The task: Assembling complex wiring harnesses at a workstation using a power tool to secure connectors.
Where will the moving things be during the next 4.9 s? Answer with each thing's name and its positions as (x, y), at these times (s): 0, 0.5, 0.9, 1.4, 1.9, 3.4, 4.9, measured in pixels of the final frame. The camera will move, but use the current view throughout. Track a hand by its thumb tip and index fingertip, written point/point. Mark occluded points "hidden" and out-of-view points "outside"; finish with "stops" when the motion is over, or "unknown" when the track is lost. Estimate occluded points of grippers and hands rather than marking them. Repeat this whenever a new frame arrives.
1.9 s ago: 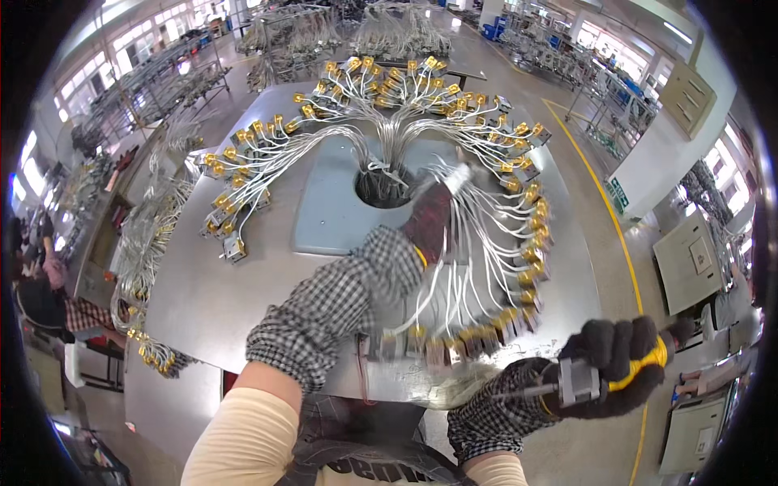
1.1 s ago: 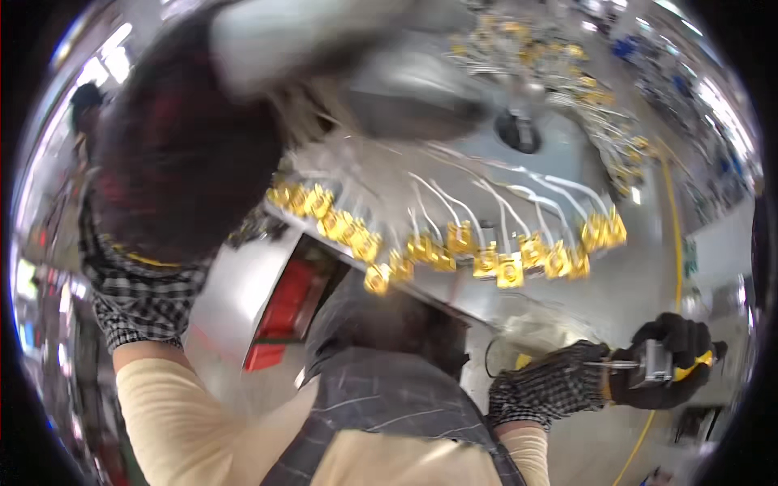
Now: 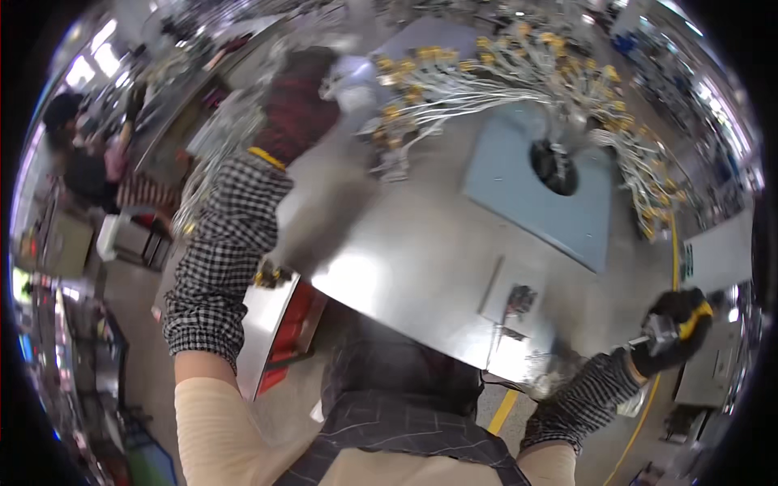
yellow-taped electric screwdriver: (681, 324) (647, 311) (637, 301) (631, 295) (664, 287) (639, 319) (623, 302)
bundle of white wires with brass-tipped metal connectors: (444, 107) (434, 102) (449, 145) (485, 158) (494, 168) (490, 176) (495, 170)
left hand: (359, 96)/(339, 48) (514, 143)/(512, 130) (579, 166)/(566, 151) (461, 280)/(503, 241) (525, 317)/(536, 264) (533, 325)/(544, 275) (442, 286)/(482, 269)
right hand: (704, 319)/(697, 301) (675, 300)/(680, 272) (668, 289)/(668, 258) (660, 278)/(651, 256) (694, 277)/(677, 243) (663, 313)/(706, 286) (599, 282)/(636, 252)

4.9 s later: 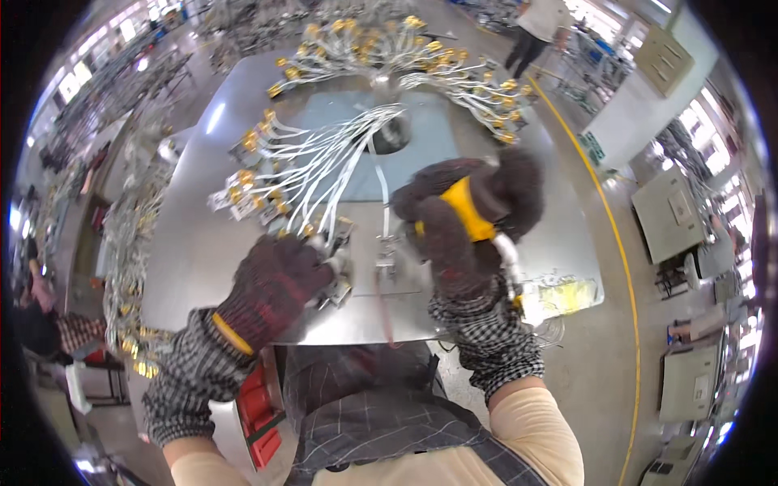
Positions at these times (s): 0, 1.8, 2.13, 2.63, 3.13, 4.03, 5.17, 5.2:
yellow-taped electric screwdriver: (462, 209) (482, 213) (481, 220) (478, 204) (479, 215) (473, 221) (476, 207) (483, 204)
left hand: (310, 289)/(333, 256) (396, 273)/(386, 233) (374, 290)/(371, 222) (368, 289)/(361, 237) (392, 274)/(386, 227) (366, 292)/(371, 225) (367, 289)/(365, 235) (372, 286)/(369, 232)
right hand: (417, 206)/(450, 156) (507, 207)/(556, 146) (471, 201)/(433, 176) (524, 175)/(509, 118) (488, 199)/(567, 151) (429, 209)/(452, 152) (488, 197)/(526, 140) (502, 193)/(542, 139)

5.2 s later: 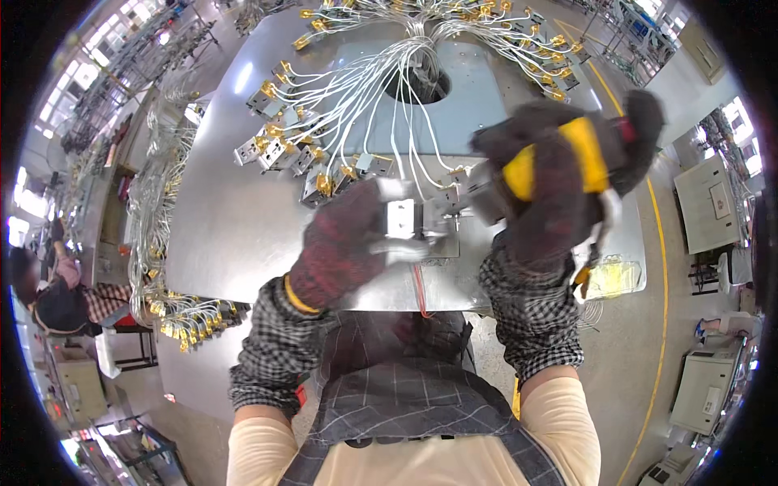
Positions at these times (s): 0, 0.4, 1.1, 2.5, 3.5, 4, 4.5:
yellow-taped electric screwdriver: (550, 165) (548, 172) (533, 174) (543, 164) (525, 176) (532, 175) (541, 170)
left hand: (412, 247)/(412, 187) (439, 244)/(419, 185) (349, 204)/(357, 161) (438, 231)/(426, 182) (441, 243)/(431, 186) (405, 235)/(383, 190) (398, 267)/(405, 209)
right hand: (575, 156)/(618, 101) (562, 154)/(630, 111) (487, 163)/(583, 90) (534, 134)/(632, 95) (481, 163)/(557, 98) (513, 144)/(585, 103) (561, 140)/(612, 93)

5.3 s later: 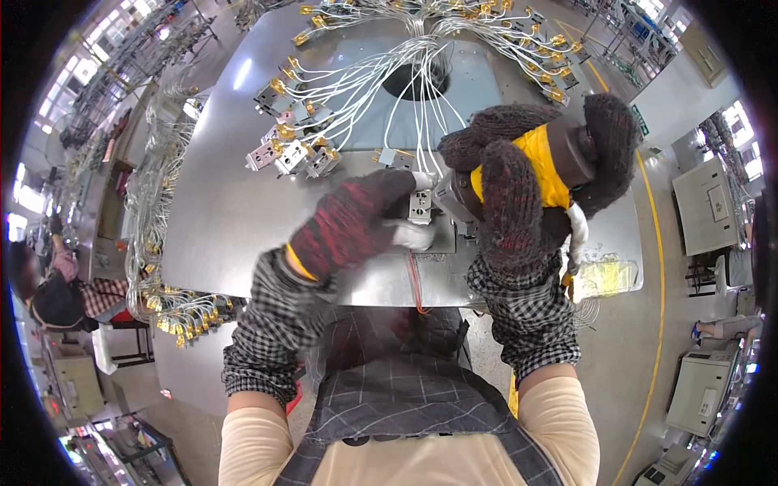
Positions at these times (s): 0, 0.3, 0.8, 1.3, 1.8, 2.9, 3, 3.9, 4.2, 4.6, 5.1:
yellow-taped electric screwdriver: (525, 170) (522, 172) (522, 181) (525, 177) (526, 174) (550, 165) (549, 165) (529, 162) stops
left hand: (431, 239)/(424, 182) (398, 191)/(396, 142) (370, 187)/(393, 149) (374, 175)/(393, 157) (390, 209)/(393, 164) (434, 241)/(419, 182) (433, 246)/(414, 188) (302, 211)/(321, 176) (311, 208)/(311, 162) (354, 232)/(356, 188) (359, 226)/(356, 162)
right hand: (533, 190)/(587, 79) (596, 147)/(553, 91) (574, 163)/(614, 116) (555, 173)/(543, 118) (498, 166)/(462, 138) (558, 149)/(648, 110) (557, 160)/(655, 107) (491, 139)/(601, 94) (510, 148)/(607, 100) (593, 145)/(625, 97) (513, 140)/(614, 95)

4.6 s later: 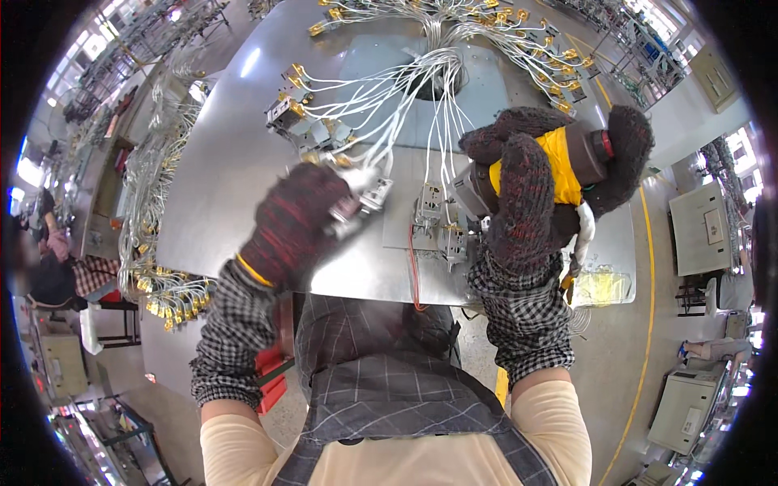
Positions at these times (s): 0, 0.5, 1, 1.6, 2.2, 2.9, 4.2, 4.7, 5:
yellow-taped electric screwdriver: (541, 169) (541, 172) (539, 170) (545, 169) (510, 202) (541, 167) (556, 173) (541, 173) (543, 176)
left hand: (359, 224)/(366, 180) (368, 217)/(370, 153) (357, 249)/(352, 164) (385, 226)/(390, 174) (403, 246)/(402, 188) (450, 244)/(429, 184) (442, 238)/(434, 181) (444, 242)/(438, 181) (442, 235)/(433, 184)
right hand: (603, 157)/(634, 116) (529, 146)/(625, 113) (535, 138)/(630, 111) (529, 139)/(623, 111) (468, 198)/(534, 128) (538, 139)/(618, 105) (545, 141)/(642, 120) (519, 147)/(625, 113) (538, 149)/(624, 112)

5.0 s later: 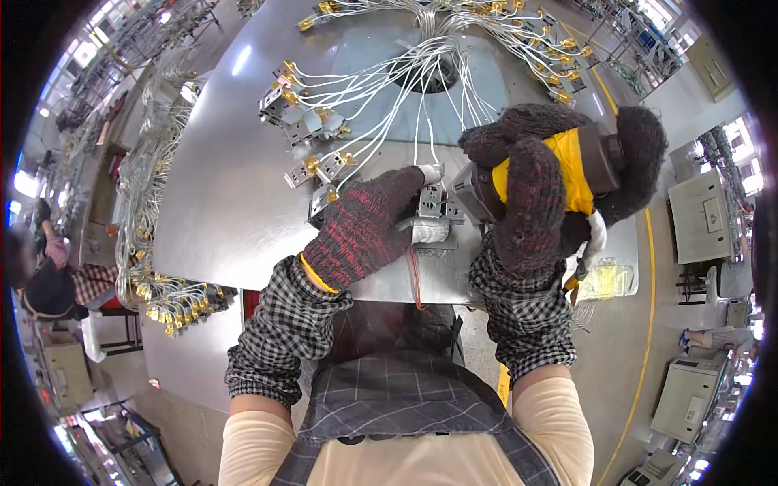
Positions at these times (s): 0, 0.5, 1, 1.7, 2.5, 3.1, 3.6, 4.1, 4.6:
yellow-taped electric screwdriver: (547, 173) (538, 164) (589, 161) (561, 168) (548, 170) (578, 164) (562, 164) (539, 173) (598, 174)
bundle of white wires with brass-tipped metal connectors: (384, 92) (387, 92) (393, 92) (394, 89) (396, 88) (400, 85) (401, 88) (395, 86) (406, 88)
left hand: (441, 232)/(429, 179) (341, 223)/(356, 188) (441, 243)/(439, 174) (453, 236)/(422, 177) (373, 212)/(377, 150) (409, 225)/(404, 158) (447, 236)/(421, 177) (375, 199)/(374, 144) (439, 220)/(434, 162)
right hand: (543, 144)/(630, 105) (600, 149)/(593, 86) (602, 152)/(647, 97) (592, 146)/(664, 121) (570, 153)/(615, 109) (605, 133)/(655, 118) (578, 153)/(655, 111) (597, 148)/(611, 94) (611, 167)/(679, 124)

